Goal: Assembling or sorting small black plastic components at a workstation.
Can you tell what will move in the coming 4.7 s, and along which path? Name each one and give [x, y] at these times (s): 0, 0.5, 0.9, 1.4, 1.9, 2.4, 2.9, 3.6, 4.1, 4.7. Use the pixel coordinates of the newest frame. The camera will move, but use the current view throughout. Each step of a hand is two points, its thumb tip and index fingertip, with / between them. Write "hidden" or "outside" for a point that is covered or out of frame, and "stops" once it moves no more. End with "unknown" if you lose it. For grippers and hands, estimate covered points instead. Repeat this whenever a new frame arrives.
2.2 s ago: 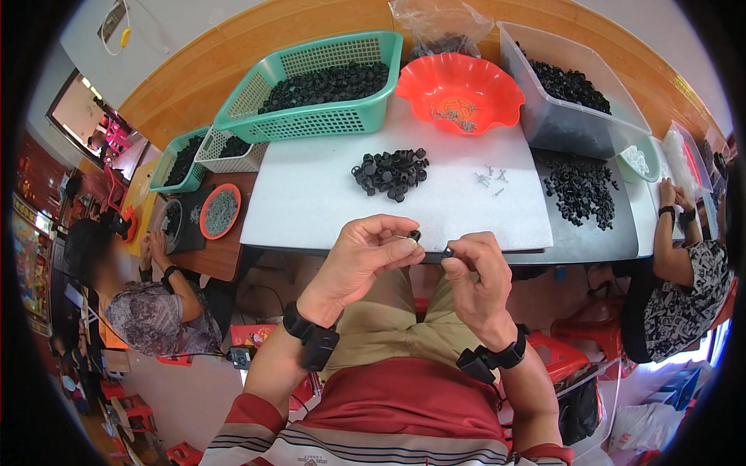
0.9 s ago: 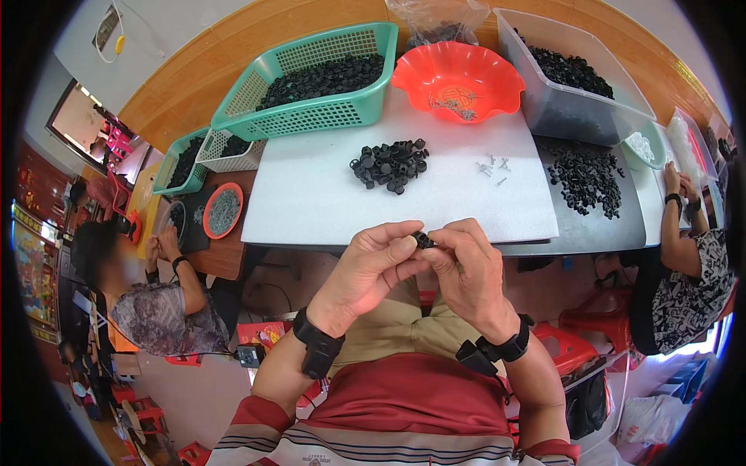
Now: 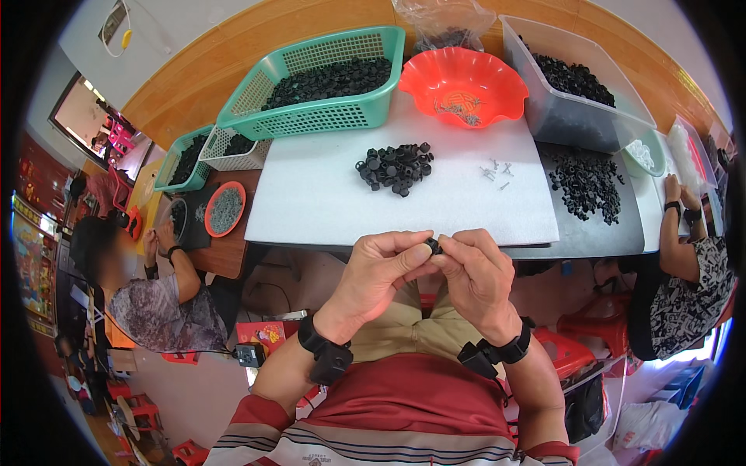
black plastic cap: [431, 245] [435, 251] [438, 256] [443, 264] [438, 266] hidden hidden hidden hidden hidden
left hand: [419, 250]/[432, 235] [425, 257]/[435, 244] [430, 260]/[441, 248] [434, 266]/[447, 255] [430, 268]/[438, 257] [426, 274]/[423, 261] [421, 271]/[420, 259] [291, 84]/[280, 74] [362, 181]/[360, 165] [375, 189]/[373, 177]
right hand: [435, 257]/[441, 240] [440, 262]/[443, 248] [444, 266]/[447, 251] [444, 272]/[451, 263] [435, 275]/[440, 259] [430, 285]/[429, 267] [425, 284]/[424, 261] [463, 252]/[463, 235] [476, 237]/[474, 223] [442, 183]/[439, 172]

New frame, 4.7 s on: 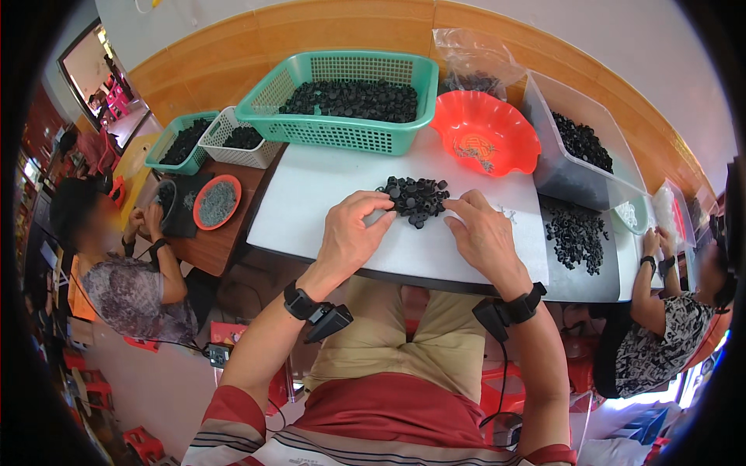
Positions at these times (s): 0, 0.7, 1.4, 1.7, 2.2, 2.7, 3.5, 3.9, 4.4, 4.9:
black plastic cap: hidden [444, 233] [448, 261] [449, 261] [448, 259] hidden hidden [455, 242] stops
left hand: [390, 216]/[389, 204] [406, 235]/[407, 224] [439, 264]/[445, 258] [442, 269]/[446, 258] [443, 266]/[446, 258] [449, 254]/[452, 246] [450, 246]/[455, 237] [445, 200]/[446, 192] [443, 199]/[447, 193] [458, 217]/[457, 209]
right hand: [453, 221]/[451, 209] [453, 242]/[452, 234] [504, 239]/[505, 232] [510, 236]/[510, 234] [512, 239]/[511, 238] [497, 242]/[494, 232] [487, 246]/[489, 239] stops

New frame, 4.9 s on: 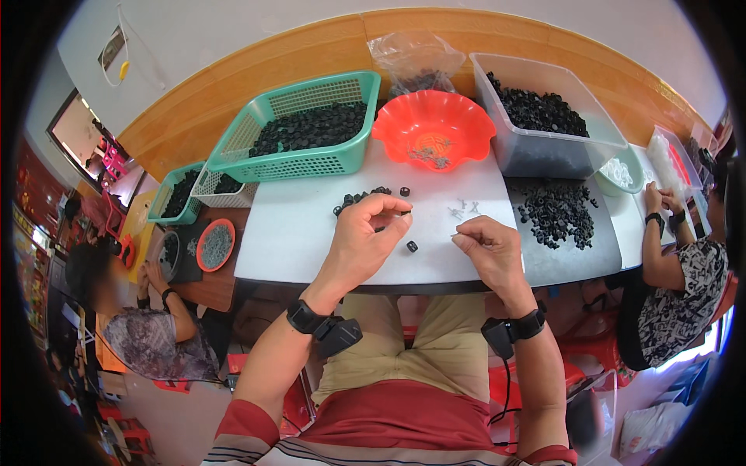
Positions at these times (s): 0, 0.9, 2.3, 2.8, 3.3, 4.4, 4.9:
small black plastic insert: [408, 212] [416, 250] [428, 270] stops
small grey pin: [452, 235] [417, 258] hidden [425, 264] [425, 263] hidden hidden
left hand: [408, 220]/[408, 212] [400, 253]/[413, 238] [410, 268]/[417, 267] [410, 267]/[420, 265] [408, 266]/[421, 254] [410, 265]/[422, 259] [411, 265]/[420, 263]
right hand: [456, 240]/[457, 233] [422, 269]/[423, 261] [423, 283]/[427, 253] [424, 283]/[423, 253] [423, 280]/[424, 258] [427, 278]/[433, 262] [424, 280]/[432, 264]

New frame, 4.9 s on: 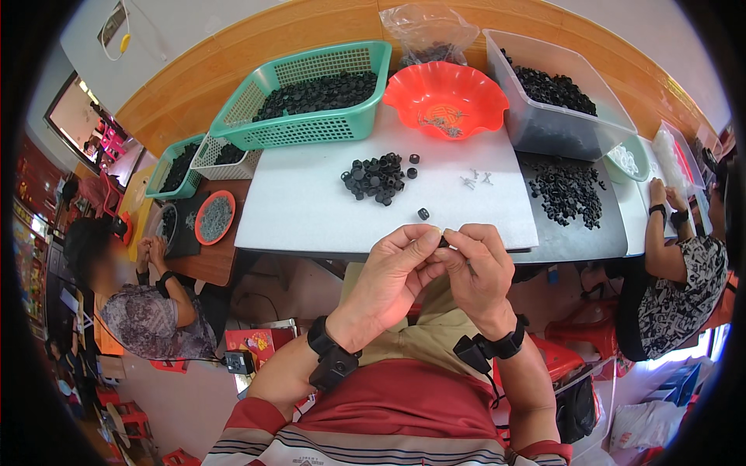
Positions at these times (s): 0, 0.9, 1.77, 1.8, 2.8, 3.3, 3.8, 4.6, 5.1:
black plastic cap: [423, 213] [423, 213] [434, 224] [434, 226] [437, 237] [443, 241] [445, 245] stops
small black plastic insert: [444, 241] [482, 240] [475, 241] [474, 241] [448, 241] [449, 243] [450, 247] hidden hidden
left hand: [425, 232]/[433, 231] [425, 234]/[423, 217] [429, 231]/[435, 217] [428, 231]/[435, 217] [422, 233]/[437, 224] [428, 238]/[441, 228] [431, 243]/[444, 234] [435, 248]/[445, 239] [440, 248]/[447, 237]
right hand: [437, 249]/[448, 232] [476, 245]/[485, 234] [474, 245]/[476, 237] [472, 246]/[474, 236] [445, 246]/[451, 231] [445, 248]/[452, 235] [445, 252]/[454, 238] stops

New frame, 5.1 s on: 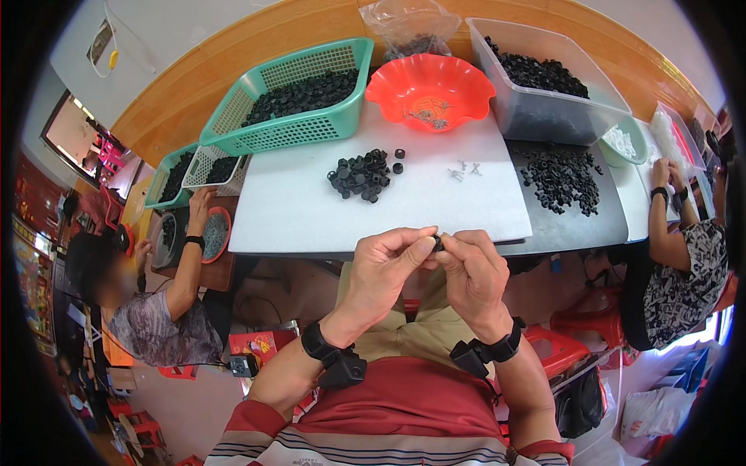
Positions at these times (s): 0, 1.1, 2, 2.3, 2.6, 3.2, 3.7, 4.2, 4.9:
black plastic cap: [437, 242] [442, 254] hidden hidden hidden [401, 232] hidden hidden hidden
left hand: [426, 244]/[435, 232] [430, 252]/[443, 241] [424, 264]/[429, 249] [421, 263]/[425, 249] [418, 262]/[422, 249] [402, 242]/[401, 228] [286, 112]/[279, 98] [341, 190]/[336, 174] [346, 200]/[345, 187]
right hand: [438, 250]/[444, 237] [435, 256]/[448, 247] [425, 280]/[430, 258] [421, 277]/[426, 257] [419, 280]/[424, 258] [467, 213]/[469, 206] stops

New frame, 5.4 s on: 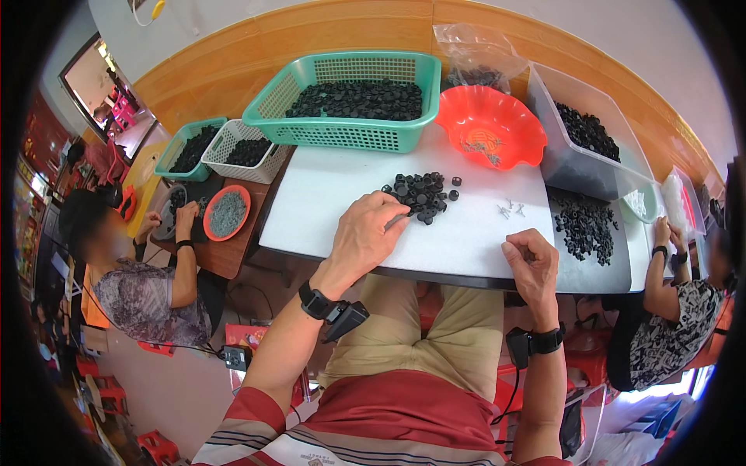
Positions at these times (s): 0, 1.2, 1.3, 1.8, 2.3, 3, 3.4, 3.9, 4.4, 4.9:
small black plastic insert: hidden hidden hidden hidden hidden [415, 223] [437, 250] [446, 266] [452, 274] [457, 282]
small grey pin: hidden hidden hidden hidden hidden [484, 237] [453, 254] [454, 271] [458, 278] hidden
left hand: [402, 221]/[404, 210] [410, 224]/[411, 217] [410, 224]/[410, 217] [411, 224]/[411, 214] [411, 223]/[411, 216] [412, 230]/[409, 221] [434, 260]/[431, 246] [444, 278]/[445, 261] [447, 286]/[451, 269] [452, 292]/[457, 277]
right hand: [507, 247]/[510, 246] [507, 245]/[510, 240] [509, 239]/[512, 232] [508, 218]/[508, 209] [507, 216]/[509, 211] [491, 239]/[489, 231] [458, 262]/[456, 252] [457, 277]/[455, 269] [461, 287]/[460, 277] [464, 290]/[464, 281]

